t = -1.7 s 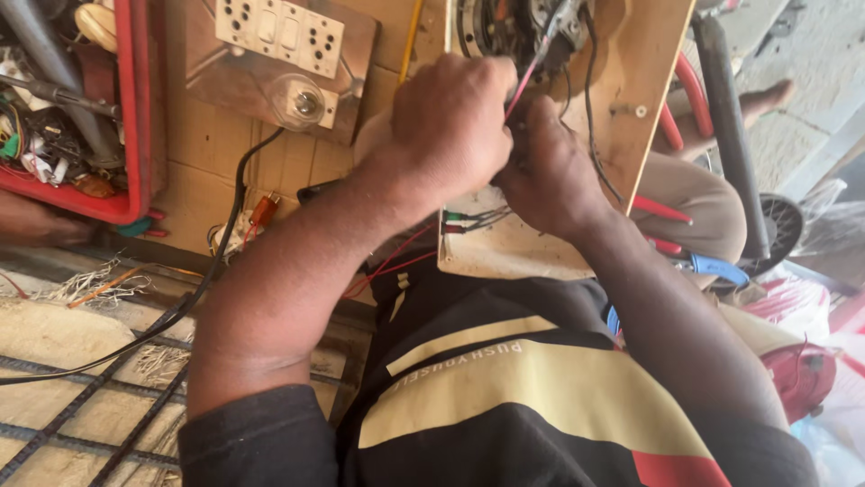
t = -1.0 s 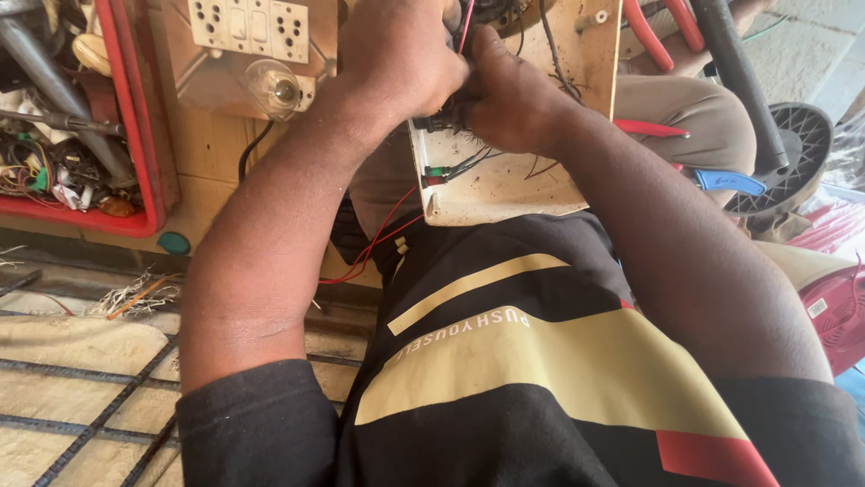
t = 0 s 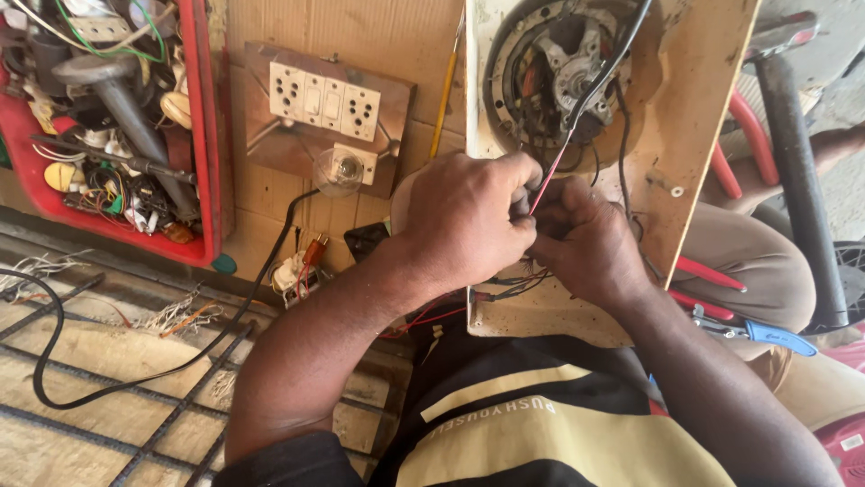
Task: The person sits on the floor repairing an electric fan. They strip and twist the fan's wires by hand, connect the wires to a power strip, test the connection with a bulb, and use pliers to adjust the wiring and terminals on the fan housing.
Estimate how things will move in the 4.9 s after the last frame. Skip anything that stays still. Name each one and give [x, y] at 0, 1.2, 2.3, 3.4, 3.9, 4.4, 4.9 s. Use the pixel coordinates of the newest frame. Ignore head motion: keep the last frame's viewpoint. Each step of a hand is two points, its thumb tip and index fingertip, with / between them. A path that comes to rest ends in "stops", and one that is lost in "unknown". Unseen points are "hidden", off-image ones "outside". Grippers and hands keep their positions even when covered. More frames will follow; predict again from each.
black power cord: [595, 84] [604, 68] [599, 72] [589, 56] [609, 22] outside [727, 121]
left hand: [528, 218]/[534, 190] [527, 212]/[528, 186] [530, 216]/[538, 169] [532, 196]/[542, 187] [525, 207]/[540, 162] [575, 446]/[633, 422] outside
right hand: [519, 235]/[536, 206] [510, 235]/[524, 184] [523, 231]/[537, 190] [522, 223]/[535, 192] [627, 132]/[620, 104] outside [684, 20]/outside

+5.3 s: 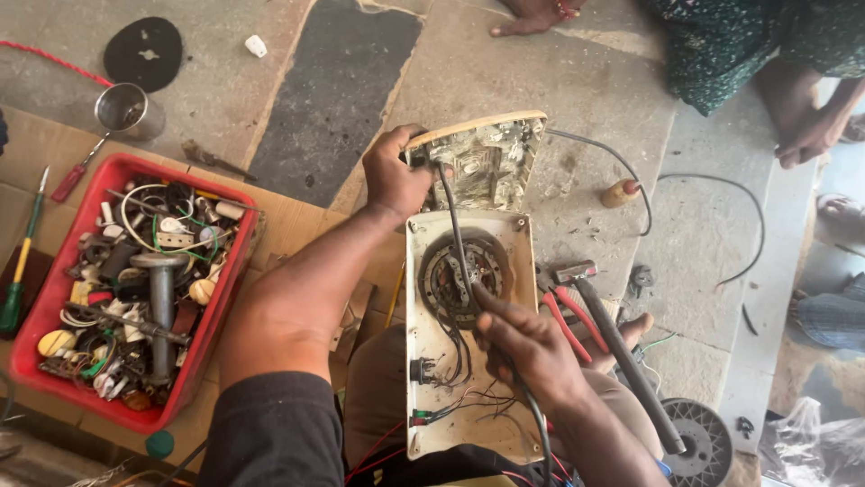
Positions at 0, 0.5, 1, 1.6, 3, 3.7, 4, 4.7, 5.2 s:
black power cord: [476, 308] [493, 322] [519, 335] [543, 345] [519, 367] [508, 355] [531, 373] [502, 359] [500, 359]
dirty cream plastic base cover: [478, 160] [440, 116] [377, 148] [424, 219] [419, 226] stops
left hand: [446, 164]/[424, 131] [398, 118]/[380, 100] [341, 160]/[321, 131] [367, 281]/[382, 238] [453, 460]/[451, 459] [481, 437]/[492, 418] [417, 401]/[421, 380] [500, 444]/[506, 417] [521, 466]/[515, 465]
right hand: [488, 323]/[475, 294] outside/[558, 484] [627, 464]/[614, 452] [668, 451]/[664, 438] [483, 484]/[475, 465] [536, 423]/[527, 405] [493, 484]/[495, 463] [518, 445]/[514, 430] [526, 458]/[536, 447]

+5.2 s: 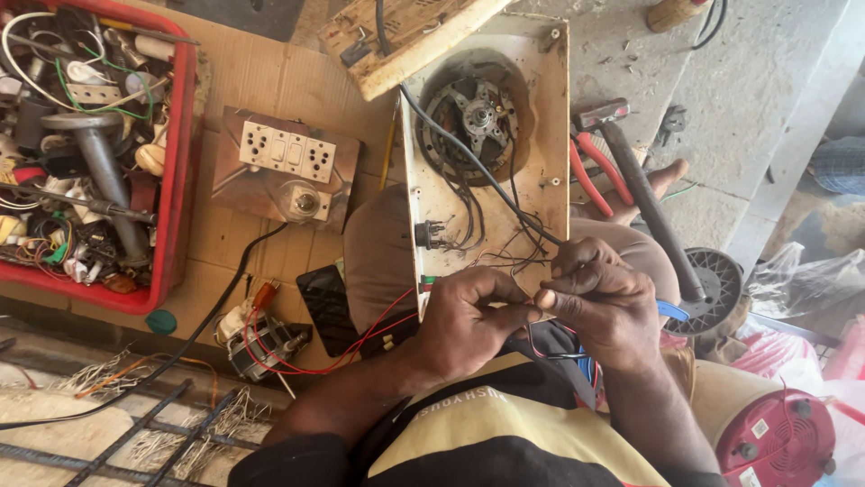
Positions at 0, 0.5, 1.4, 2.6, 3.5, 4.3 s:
black power cord: [514, 207] [514, 202] [535, 195] stops
left hand: [534, 312]/[528, 312] [535, 306]/[523, 304] [509, 248]/[515, 240] [400, 254]/[395, 248] [398, 249]/[394, 241] [465, 236]/[479, 219]
right hand: [541, 305]/[552, 294] [566, 322]/[583, 313] [520, 257]/[517, 231] [488, 246]/[494, 239] [482, 243]/[488, 234] [475, 240]/[479, 226]

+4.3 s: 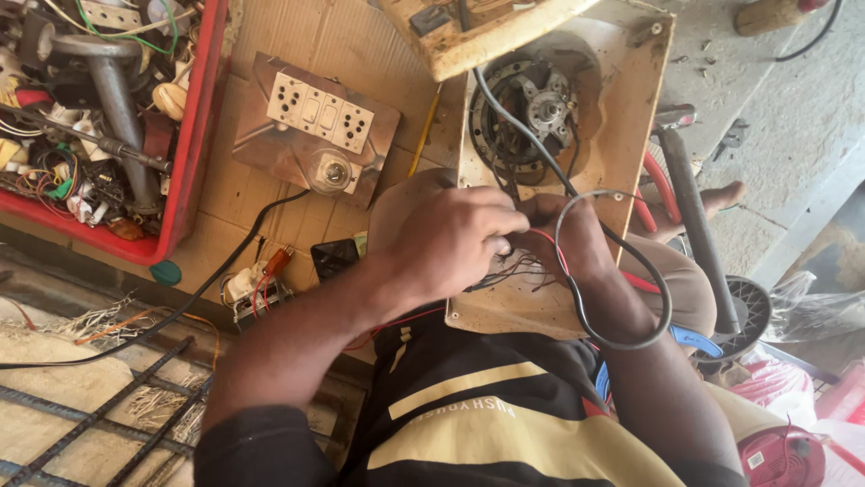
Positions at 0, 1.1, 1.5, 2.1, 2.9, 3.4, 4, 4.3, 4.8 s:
black power cord: [581, 203] [599, 219] [580, 215] [578, 219] [579, 219] [584, 224] [583, 226] [587, 224] [578, 215]
left hand: [506, 241]/[524, 226] [519, 235]/[526, 229] [495, 236]/[508, 230] [488, 227]/[501, 231] [497, 217]/[499, 220] [517, 197]/[509, 204] [524, 183]/[523, 199] [510, 202]/[516, 210] [508, 196]/[504, 198]
right hand: [508, 240]/[514, 226] [498, 229]/[505, 208] [493, 231]/[505, 211] [475, 239]/[503, 213] [487, 239]/[505, 212] [486, 239]/[490, 219] [542, 250]/[536, 231] [585, 341]/[553, 332] [503, 244]/[507, 244]

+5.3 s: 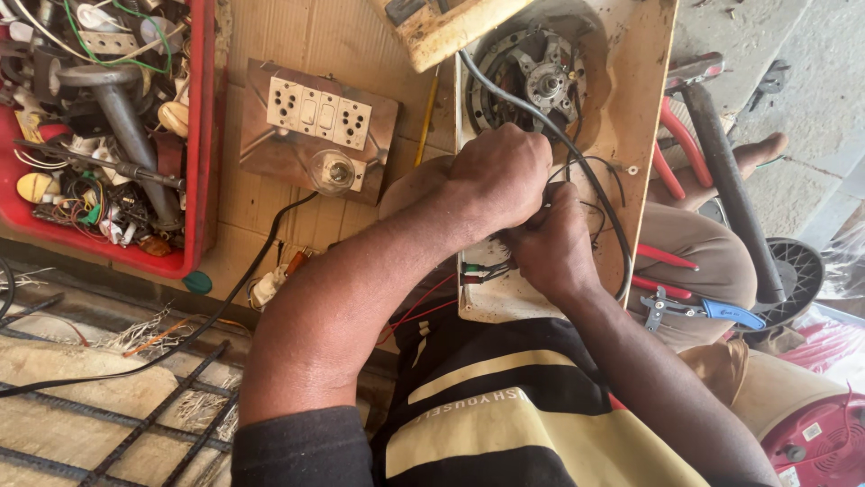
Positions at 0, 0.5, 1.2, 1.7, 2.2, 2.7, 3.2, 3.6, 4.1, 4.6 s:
left hand: [533, 178]/[526, 175] [532, 174]/[525, 175] [551, 170]/[540, 158] [422, 182]/[414, 174] [413, 212]/[406, 203] [414, 217]/[406, 207] [413, 218]/[405, 208] [417, 220]/[409, 208] [425, 222]/[419, 209] [493, 242]/[447, 198]
right hand: [497, 224]/[532, 204] [515, 219]/[520, 209] [511, 223]/[512, 218] [499, 223]/[498, 216] [501, 215]/[504, 211] [512, 228]/[501, 211] [507, 231]/[497, 221] [503, 228]/[499, 241] [506, 228]/[492, 234] [523, 222]/[524, 219]

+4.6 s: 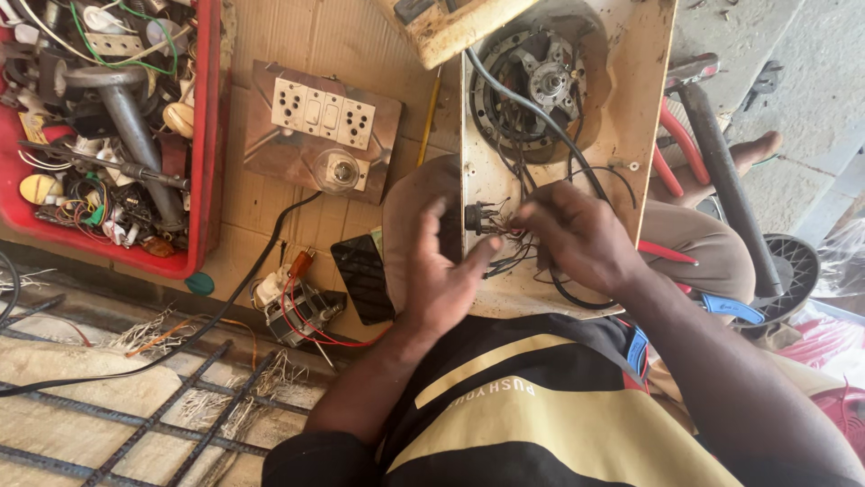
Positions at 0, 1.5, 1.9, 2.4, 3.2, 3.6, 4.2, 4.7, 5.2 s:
black power cord: [595, 183] [588, 168] [582, 161] [578, 154] [589, 169] [594, 177] [590, 185] [590, 179] [587, 171]
left hand: [497, 239]/[451, 195] [488, 255]/[469, 198] [481, 238]/[481, 224] [499, 248]/[504, 239] [490, 267]/[503, 242] [490, 271]/[504, 243] [496, 263]/[488, 221] [496, 261]/[486, 222] [492, 256]/[483, 222]
right hand: [526, 219]/[527, 216] [526, 225]/[524, 213] [531, 228]/[520, 201] [535, 213]/[529, 201] [512, 234]/[504, 215] [505, 227]/[505, 221] [498, 224]/[503, 233] [503, 215]/[499, 224] [505, 232]/[504, 214]

